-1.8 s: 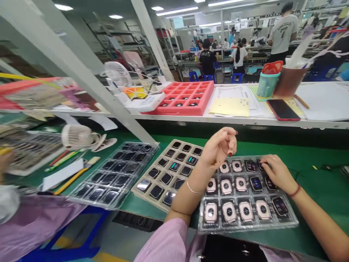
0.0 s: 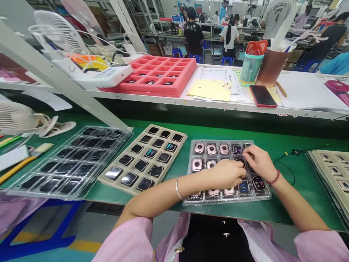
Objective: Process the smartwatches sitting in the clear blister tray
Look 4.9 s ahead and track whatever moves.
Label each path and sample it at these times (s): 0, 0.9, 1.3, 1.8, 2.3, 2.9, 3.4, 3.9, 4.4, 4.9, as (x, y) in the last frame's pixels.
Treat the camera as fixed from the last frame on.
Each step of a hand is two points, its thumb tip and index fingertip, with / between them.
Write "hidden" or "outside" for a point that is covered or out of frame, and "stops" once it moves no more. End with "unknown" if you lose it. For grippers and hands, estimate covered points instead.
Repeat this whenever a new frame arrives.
pink smartwatch: (218, 168) (218, 168) (225, 165) (226, 161) (225, 167) stops
pink smartwatch: (228, 190) (228, 190) (228, 190) (228, 190) (227, 187) (229, 177) (227, 189) stops
left hand: (240, 178)/(238, 178) (222, 147)/(226, 144) (221, 146)/(225, 145) (223, 158)/(228, 152) (224, 161)/(227, 159) (228, 174)/(230, 169) (217, 162)/(222, 156) (205, 154)/(212, 140) (207, 149)/(213, 146) (207, 163)/(213, 150)
right hand: (244, 154)/(244, 156) (234, 143)/(234, 145) (234, 165)/(237, 169) (234, 157)/(235, 161) (240, 189)/(244, 194) (237, 171)/(239, 175) (220, 152)/(221, 154) (216, 146)/(218, 150) (220, 144)/(221, 147) (218, 165)/(221, 169)

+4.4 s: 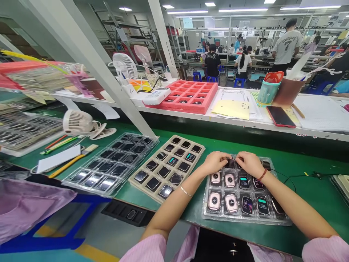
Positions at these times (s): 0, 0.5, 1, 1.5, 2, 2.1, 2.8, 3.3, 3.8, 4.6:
pink smartwatch: (230, 180) (230, 181) (232, 175) (231, 174) (231, 173) (231, 174) (230, 178) stops
pink smartwatch: (231, 203) (231, 203) (231, 203) (231, 203) (231, 203) (231, 203) (231, 203) (235, 190) (236, 190) (231, 204)
left hand: (226, 161)/(232, 159) (228, 175)/(233, 162) (229, 173)/(237, 167) (227, 175)/(235, 167) (227, 173)/(234, 163) (227, 173)/(235, 164) (229, 175)/(235, 173) (230, 204)/(241, 179) (232, 191)/(241, 181) (231, 200)/(241, 195)
right hand: (238, 158)/(239, 160) (238, 178)/(241, 182) (240, 170)/(241, 174) (245, 178)/(246, 182) (240, 171)/(239, 172) (240, 171)/(240, 173) (244, 165)/(244, 167) (242, 185)/(245, 192) (244, 183)/(245, 189) (235, 165)/(237, 169)

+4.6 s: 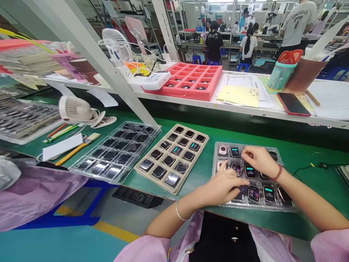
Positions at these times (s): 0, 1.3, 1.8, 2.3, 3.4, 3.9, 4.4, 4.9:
pink smartwatch: (221, 190) (221, 190) (221, 190) (221, 190) (224, 183) stops
left hand: (238, 189)/(249, 184) (222, 150)/(225, 146) (221, 158)/(224, 146) (224, 166)/(227, 153) (224, 189)/(227, 164) (226, 190)/(230, 171) (226, 191)/(230, 173) (223, 182)/(230, 172)
right hand: (242, 155)/(244, 159) (232, 156)/(235, 159) (229, 169)/(234, 174) (233, 160)/(234, 160) (231, 184)/(235, 189) (234, 173)/(237, 178) (234, 175)/(237, 179) (239, 167)/(240, 170)

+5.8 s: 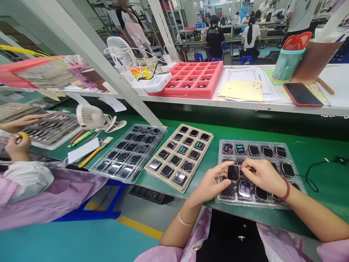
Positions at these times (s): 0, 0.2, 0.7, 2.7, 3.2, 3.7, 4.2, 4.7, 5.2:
pink smartwatch: (233, 172) (233, 173) (233, 174) (180, 174) stops
left hand: (232, 182)/(234, 163) (231, 182)/(234, 164) (231, 181)/(234, 164) (166, 177)/(161, 186) (202, 157)/(199, 156) (275, 148)/(280, 143) (280, 152)/(283, 150) stops

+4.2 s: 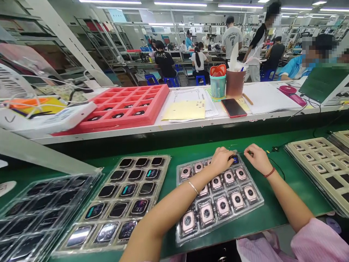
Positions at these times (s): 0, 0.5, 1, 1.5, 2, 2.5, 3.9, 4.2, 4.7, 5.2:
left hand: (233, 159)/(235, 156) (232, 159)/(235, 156) (231, 159)/(234, 156) (232, 161)/(235, 157) (220, 160)/(224, 158) (218, 158)/(222, 158) (220, 163)/(227, 159) (225, 167)/(235, 167) (223, 164)/(227, 160) (222, 159)/(227, 157)
right hand: (246, 155)/(246, 157) (246, 165)/(245, 169) (243, 166)/(245, 169) (257, 190)/(260, 196) (255, 186)/(259, 191) (234, 163)/(234, 166) (235, 167)/(236, 169) (234, 175)/(235, 179) (233, 171)/(237, 175) (238, 174)/(238, 177)

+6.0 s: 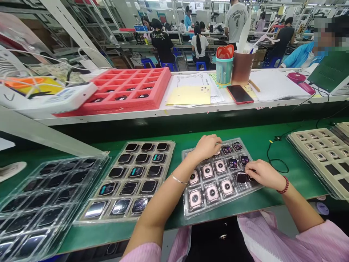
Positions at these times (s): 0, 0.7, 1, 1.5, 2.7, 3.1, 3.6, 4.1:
left hand: (219, 145)/(221, 146) (213, 148)/(216, 149) (212, 145)/(216, 144) (210, 146)/(215, 145) (205, 143)/(211, 142) (206, 143)/(211, 142) (220, 171)/(220, 166) (218, 170)/(222, 162)
right hand: (247, 170)/(249, 175) (230, 156)/(230, 158) (220, 149)/(221, 152) (217, 147)/(224, 151) (221, 161)/(226, 164) (226, 164)/(227, 166) (230, 155)/(230, 157) (228, 163)/(229, 166)

